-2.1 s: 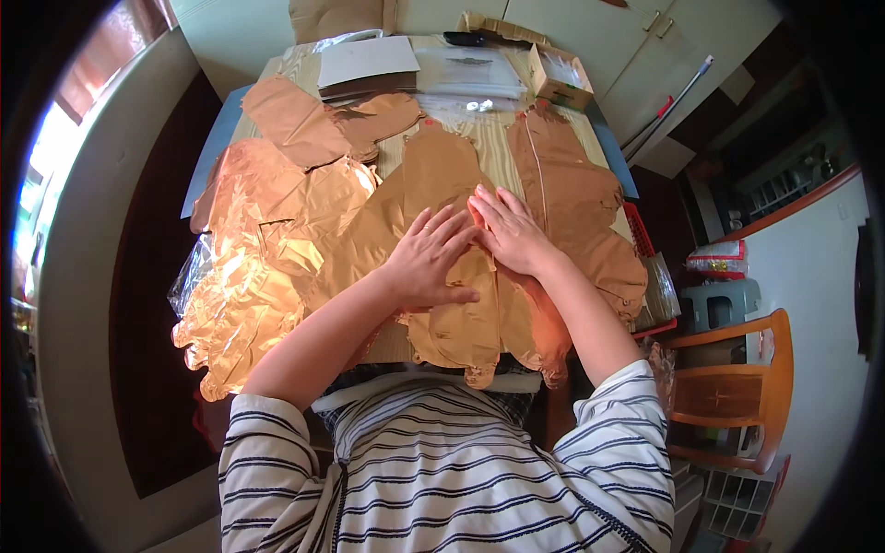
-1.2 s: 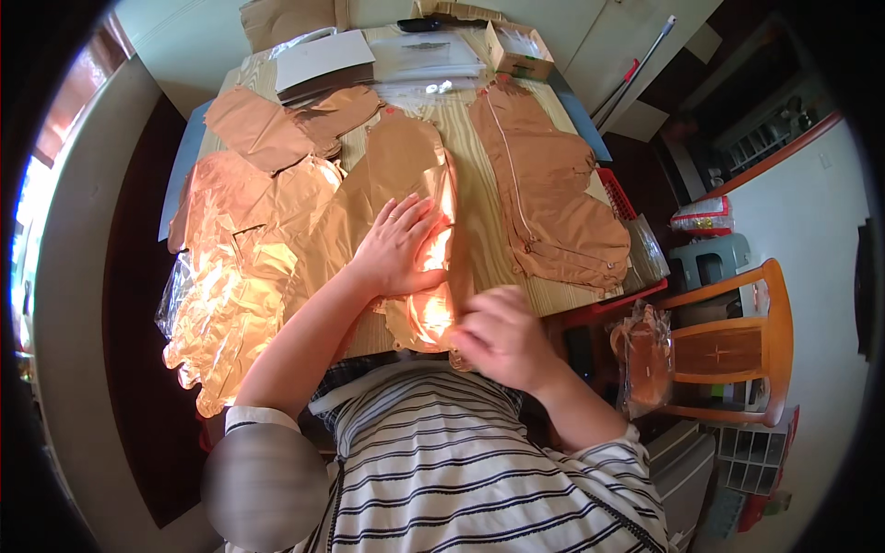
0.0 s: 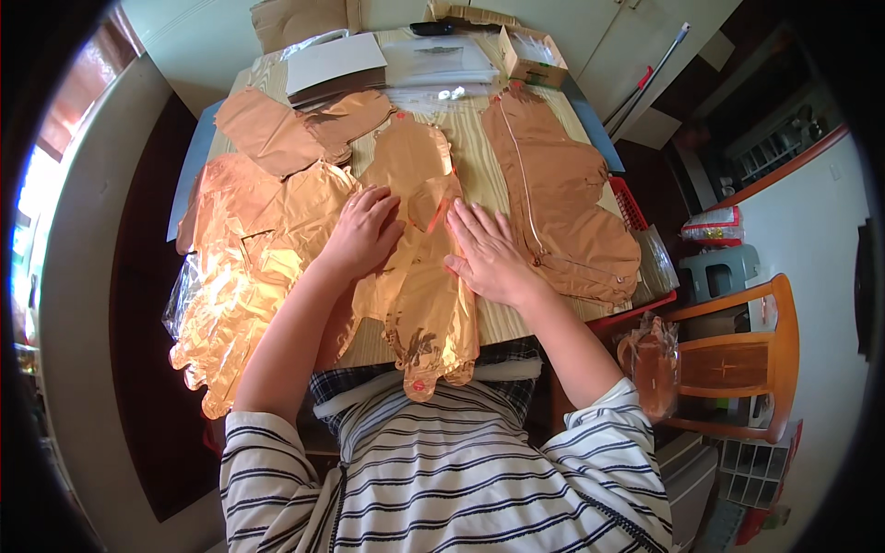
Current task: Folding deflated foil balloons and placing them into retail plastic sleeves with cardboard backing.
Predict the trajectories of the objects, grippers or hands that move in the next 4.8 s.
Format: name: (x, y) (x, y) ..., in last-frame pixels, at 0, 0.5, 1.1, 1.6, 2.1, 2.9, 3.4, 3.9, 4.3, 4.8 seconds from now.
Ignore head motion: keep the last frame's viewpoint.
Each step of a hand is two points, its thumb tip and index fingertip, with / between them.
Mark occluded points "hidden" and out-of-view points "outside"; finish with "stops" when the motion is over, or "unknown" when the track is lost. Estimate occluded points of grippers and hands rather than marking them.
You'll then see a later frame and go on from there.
copper foil letter balloons: (419, 252) (418, 252) (415, 252) (413, 251) (406, 260) (406, 270) (415, 271) (428, 262) (429, 257) (426, 254)
left hand: (398, 225)/(394, 196) (405, 233)/(400, 196) (454, 200)/(455, 176) (432, 186)/(437, 156) (360, 302)/(356, 256) (357, 375)/(355, 360) (397, 309)/(394, 272) (417, 305)/(403, 249) (406, 287)/(402, 243) (386, 214)/(387, 198)

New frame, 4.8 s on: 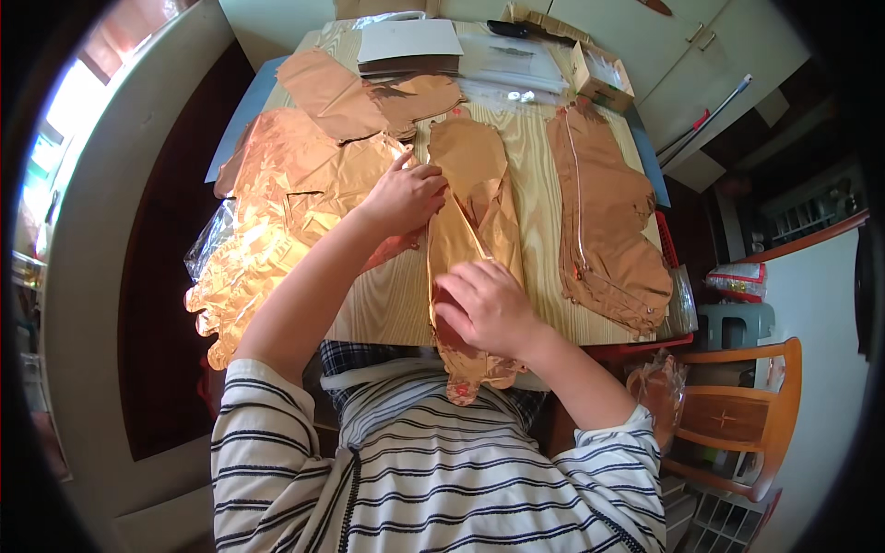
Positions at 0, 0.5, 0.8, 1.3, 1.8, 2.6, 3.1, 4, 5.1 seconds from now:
copper foil letter balloons: (473, 246) (473, 244) (468, 245) (466, 250) (470, 246) (463, 254) (469, 253) (482, 232) (482, 229)
printed FALL backing card: (409, 39) (409, 39) (409, 39) (409, 39) (409, 39) (409, 39) (409, 39) (412, 37) (400, 23)
left hand: (439, 199)/(442, 183) (439, 186)/(440, 172) (455, 214)/(441, 165) (463, 252)/(441, 195) (505, 219)/(503, 175) (497, 221)/(498, 177) (459, 240)/(455, 194) (387, 66)/(388, 57) (370, 46)/(364, 49)
right hand: (441, 312)/(443, 282) (436, 361)/(435, 314) (471, 291)/(473, 250) (485, 237)/(491, 194) (486, 233)/(493, 188) (514, 352)/(510, 307) (506, 275)/(504, 233) (523, 255)/(522, 227) (533, 242)/(530, 225)

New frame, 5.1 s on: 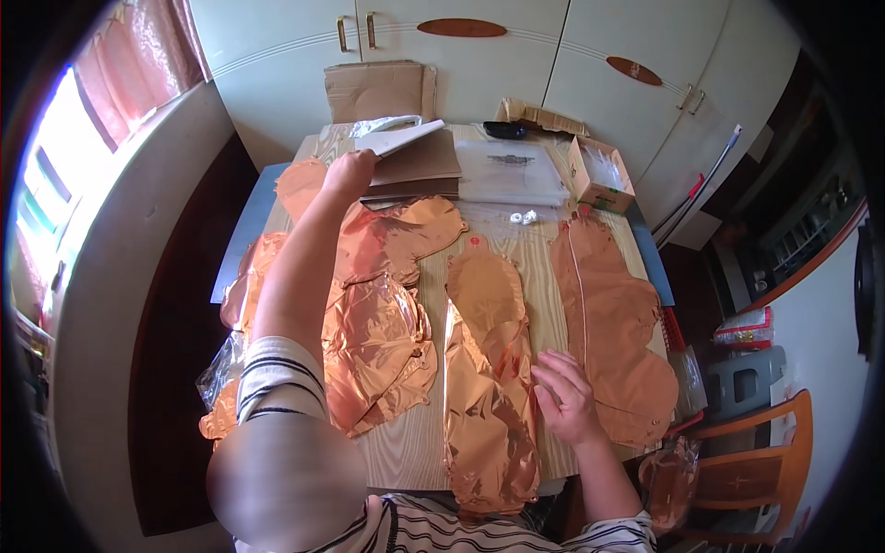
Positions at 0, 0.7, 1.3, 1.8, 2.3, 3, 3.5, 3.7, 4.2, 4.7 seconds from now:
copper foil letter balloons: (489, 376) (489, 376) (489, 376) (489, 376) (483, 444) (479, 472) (482, 480) (485, 486) (488, 431) (514, 403)
printed FALL backing card: (401, 140) (512, 416) (431, 534) (613, 454) (491, 429) (486, 455) (491, 464) (490, 468) (487, 471) (528, 463)
left hand: (372, 163)/(366, 166) (450, 434)/(450, 403) (377, 475)/(385, 468) (343, 542)/(334, 528) (456, 508)/(463, 468) (435, 482)/(452, 455) (440, 481)/(455, 463) (440, 481)/(451, 468) (442, 478)/(432, 455) (446, 502)/(436, 485)
right hand: (539, 386)/(537, 370) (536, 411)/(521, 399) (486, 514)/(472, 507) (624, 480)/(626, 464) (502, 466)/(496, 428) (515, 506)/(510, 499) (530, 481)/(527, 469) (527, 481)/(527, 474) (520, 471)/(541, 466) (529, 478)/(532, 473)

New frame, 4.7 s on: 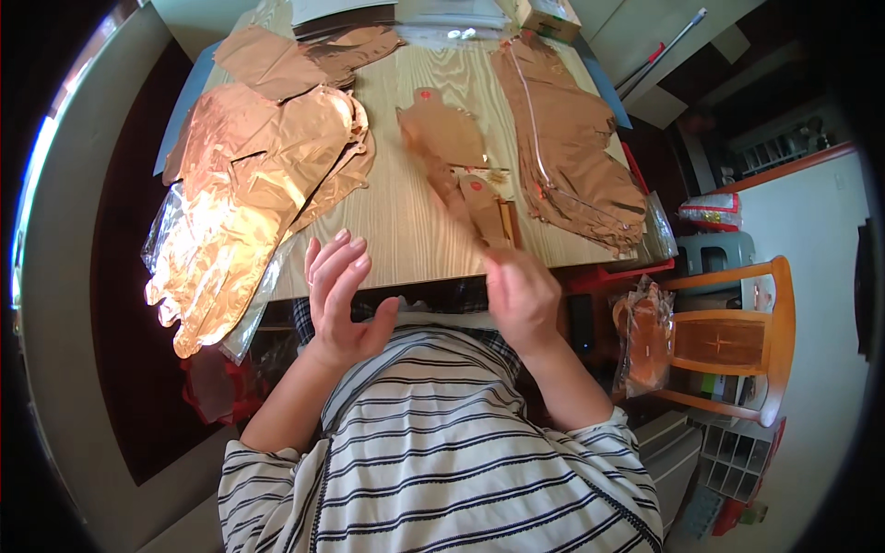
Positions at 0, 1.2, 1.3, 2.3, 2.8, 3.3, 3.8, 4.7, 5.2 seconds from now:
copper foil letter balloons: (463, 180) (450, 202) (449, 201) (443, 191) (447, 189) (444, 189) (437, 188) stops
printed FALL backing card: (484, 207) (453, 219) (452, 220) (446, 218) (448, 216) (445, 216) (441, 215) stops
left hand: (398, 295)/(378, 256) (402, 303)/(420, 276) (400, 303)/(417, 276) (412, 301)/(427, 277) (403, 296)/(415, 276) (401, 297)/(411, 279) (398, 305)/(409, 283) (430, 210)/(420, 154) (435, 155)/(444, 111)
right hand: (492, 263)/(495, 255) (462, 295)/(455, 276) (461, 290)/(457, 273) (466, 277)/(459, 254) (501, 270)/(496, 250) (498, 266)/(496, 248) (473, 298)/(459, 261) (450, 308)/(419, 276) (444, 307)/(415, 274)

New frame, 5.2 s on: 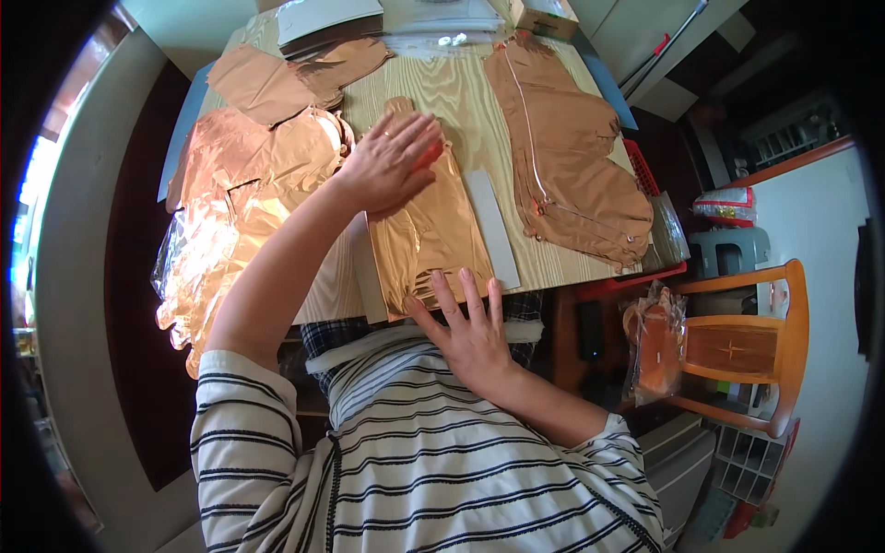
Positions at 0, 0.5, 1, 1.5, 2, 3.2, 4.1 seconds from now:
copper foil letter balloons: (425, 221) (431, 225) (422, 231) (418, 223) (417, 226) (438, 300) (443, 354)
printed FALL backing card: (433, 242) (435, 260) (531, 159) (433, 275) (426, 279) (436, 349) (441, 386)
left hand: (432, 176)/(440, 129) (441, 320)/(452, 273) (425, 318)/(446, 289) (431, 308)/(452, 275) (443, 332)/(446, 280) (400, 322)/(359, 244) (369, 352)/(377, 325)
right hand: (444, 329)/(411, 299) (528, 294)/(532, 295) (568, 208)/(561, 214) (499, 290)/(500, 300) (486, 298)/(486, 292) (491, 306)/(495, 260) (511, 348)/(506, 327)

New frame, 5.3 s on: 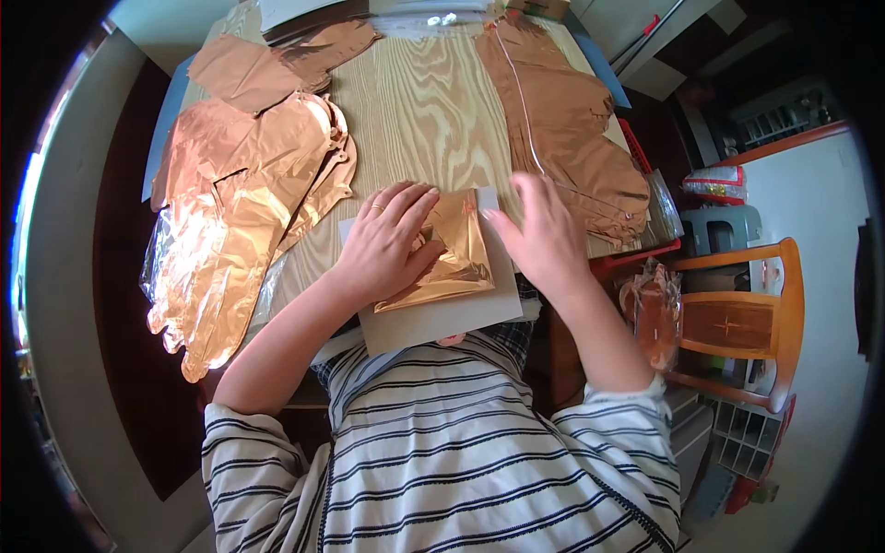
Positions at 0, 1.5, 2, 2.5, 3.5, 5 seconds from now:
copper foil letter balloons: (434, 252) (434, 260) (431, 256) (438, 221) (424, 224) (432, 216)
printed FALL backing card: (431, 270) (438, 277) (434, 272) (440, 241) (432, 251) (452, 265)
left hand: (437, 246)/(436, 190) (435, 212)/(421, 202) (413, 203)/(400, 201) (418, 183)/(410, 168) (426, 259)/(408, 194) (454, 228)/(424, 173)
right hand: (490, 212)/(515, 193) (494, 288)/(504, 275) (495, 282)/(509, 271) (495, 250)/(517, 235) (431, 227)/(450, 170) (522, 285)/(508, 283)

